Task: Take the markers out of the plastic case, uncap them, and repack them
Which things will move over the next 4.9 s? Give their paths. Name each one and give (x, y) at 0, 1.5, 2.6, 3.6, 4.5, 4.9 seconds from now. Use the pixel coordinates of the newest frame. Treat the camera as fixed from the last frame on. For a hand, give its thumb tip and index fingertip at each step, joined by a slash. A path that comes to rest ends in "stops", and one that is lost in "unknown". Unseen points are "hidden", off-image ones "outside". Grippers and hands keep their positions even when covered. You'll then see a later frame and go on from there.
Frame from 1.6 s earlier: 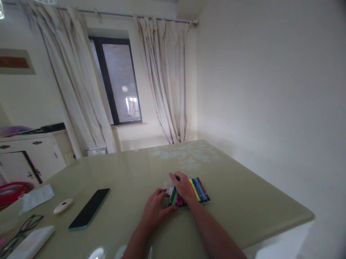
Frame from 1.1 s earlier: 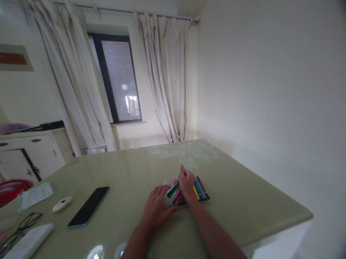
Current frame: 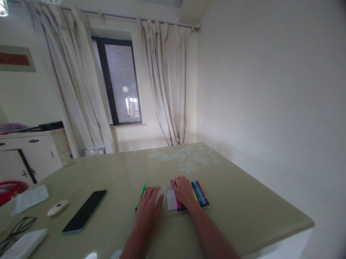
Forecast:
purple marker: hidden (181, 198) (170, 202) (138, 184) (139, 193) (139, 198)
pink and red markers: (179, 204) (178, 194) (169, 198) (136, 186) (136, 194) (136, 194)
left hand: (160, 198)/(161, 191) (175, 214)/(173, 200) (171, 206)/(171, 195) (135, 194)/(136, 194) (136, 196)/(134, 199) (134, 197)/(133, 197)
right hand: (172, 180)/(174, 185) (187, 168)/(185, 179) (179, 173)/(177, 182) (172, 175)/(169, 176) (170, 176)/(167, 178) (173, 175)/(169, 177)

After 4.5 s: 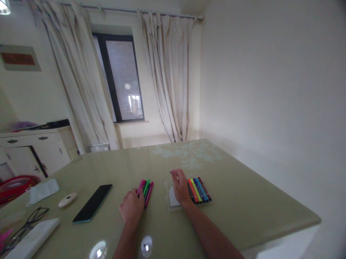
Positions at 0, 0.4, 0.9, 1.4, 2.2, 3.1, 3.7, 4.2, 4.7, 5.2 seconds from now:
yellow, orange and black markers: (193, 191) (193, 191) (193, 191) (198, 200) (176, 190) (131, 194) stops
blue and brown markers: (202, 189) (202, 189) (202, 189) (202, 189) (202, 189) (202, 189) (206, 197) (188, 192) (178, 185) (176, 187)
left hand: (140, 190)/(138, 193) (138, 191)/(137, 191) (174, 201)/(172, 193) (180, 210)/(178, 200) (163, 195)/(169, 183) (186, 212)/(187, 196) (184, 211)/(186, 200) (185, 210)/(184, 195) (171, 193)/(173, 188) (172, 194)/(172, 179)
right hand: (173, 171)/(171, 174) (176, 170)/(172, 172) (184, 174)/(185, 180) (182, 172)/(186, 179) (174, 175)/(172, 184) (191, 176)/(192, 179) (188, 172)/(193, 180) (195, 165)/(195, 177) (189, 168)/(188, 179) (181, 172)/(184, 182)

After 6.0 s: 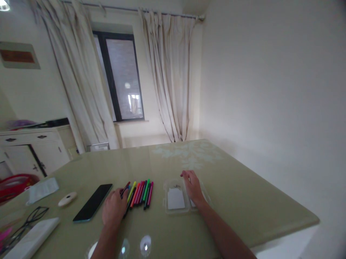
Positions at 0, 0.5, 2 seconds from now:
blue and brown markers: (125, 190) (129, 187) (130, 185)
left hand: (125, 190)/(123, 192) (132, 190)/(129, 190) (133, 184)/(132, 185)

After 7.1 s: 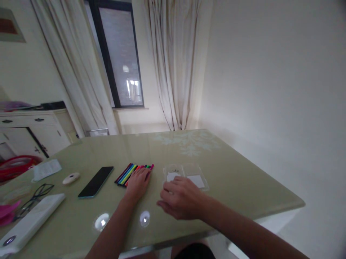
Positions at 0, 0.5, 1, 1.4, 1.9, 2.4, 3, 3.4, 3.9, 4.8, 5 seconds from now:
clear plastic marker case: (185, 178) (199, 172) (206, 169) stops
magenta marker: (150, 171) (151, 175) (154, 175) (158, 176) (153, 174) (160, 180) stops
dark green marker: hidden (152, 167) (152, 167) (152, 167) (152, 167) (152, 167) (151, 171) (154, 170) (158, 169) (160, 173) (160, 173)
magenta marker cap: (152, 166) (155, 171) (163, 168) (170, 166) (177, 163) hidden hidden hidden hidden (173, 164) (173, 164)
dark green marker cap: hidden hidden (154, 165) (154, 165) (154, 165) (154, 165) (155, 166) (160, 166) (165, 167) hidden hidden
left hand: (150, 174)/(152, 172) (152, 175)/(151, 174) (153, 176)/(155, 175) (157, 178)/(158, 177) (155, 178)/(153, 174) (158, 180)/(158, 182) (145, 174)/(145, 176) (147, 172)/(148, 173) (150, 172)/(151, 171) (156, 177)/(159, 172) (156, 176)/(159, 172)
right hand: (159, 210)/(165, 203) (180, 176)/(177, 175) unknown

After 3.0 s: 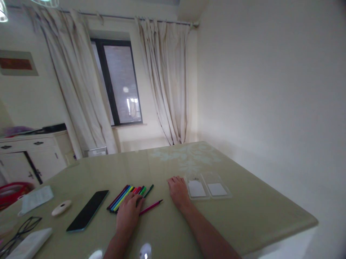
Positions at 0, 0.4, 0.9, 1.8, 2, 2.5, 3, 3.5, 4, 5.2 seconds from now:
dark green marker: (147, 193) (150, 192) (154, 191) (157, 196) (157, 196) (147, 199) (150, 208) (149, 205) stops
bright green marker: (143, 191) (143, 191) (143, 191) (143, 191) (143, 191) (143, 191) (143, 191) (143, 191) (142, 191) (152, 198)
dark green marker cap: (152, 186) (157, 187) (162, 187) hidden hidden (170, 179) (170, 187) stops
bright green marker cap: hidden hidden hidden (145, 188) (145, 188) (145, 188) (145, 188) (145, 188) (144, 189) (157, 196)
left hand: (142, 197)/(142, 199) (144, 195)/(145, 196) (147, 195)/(148, 194) (153, 200)/(156, 194) (153, 198)/(156, 193) (152, 197)/(147, 191) (153, 207)/(151, 193) (151, 204)/(150, 202) (145, 199)/(146, 198) (149, 198)/(150, 198)
right hand: (170, 183)/(167, 183) (168, 183)/(165, 179) (161, 189)/(160, 186) (158, 195)/(155, 193) (158, 194)/(157, 193) (170, 181)/(167, 179) (171, 188)/(170, 185) (173, 187)/(170, 187) (175, 186)/(171, 185) (158, 197)/(157, 195)

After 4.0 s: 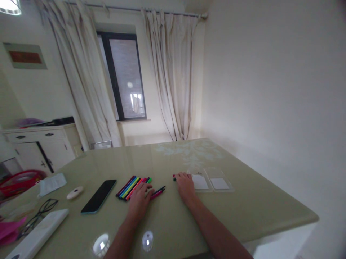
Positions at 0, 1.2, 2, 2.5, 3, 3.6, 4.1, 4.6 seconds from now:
bright green marker: (149, 181) (158, 188) (150, 183) (155, 192) stops
purple marker: hidden (147, 181) (147, 181) (147, 181) (147, 183) (156, 185) (158, 187) (146, 183)
bright green marker cap: (150, 180) (162, 186) (177, 173) (172, 183) (176, 181) stops
left hand: (151, 189)/(151, 188) (155, 189)/(156, 188) (144, 188)/(148, 179) (157, 193)/(157, 192) (140, 189)/(139, 189) (148, 187)/(150, 186) (154, 191)/(158, 192) (142, 187)/(145, 182)
right hand: (179, 179)/(175, 178) (163, 188)/(162, 186) (180, 172)/(178, 173) (174, 182)/(172, 181) (177, 180)/(175, 180) (164, 184)/(162, 179) (160, 190)/(159, 189) (178, 174)/(176, 172)

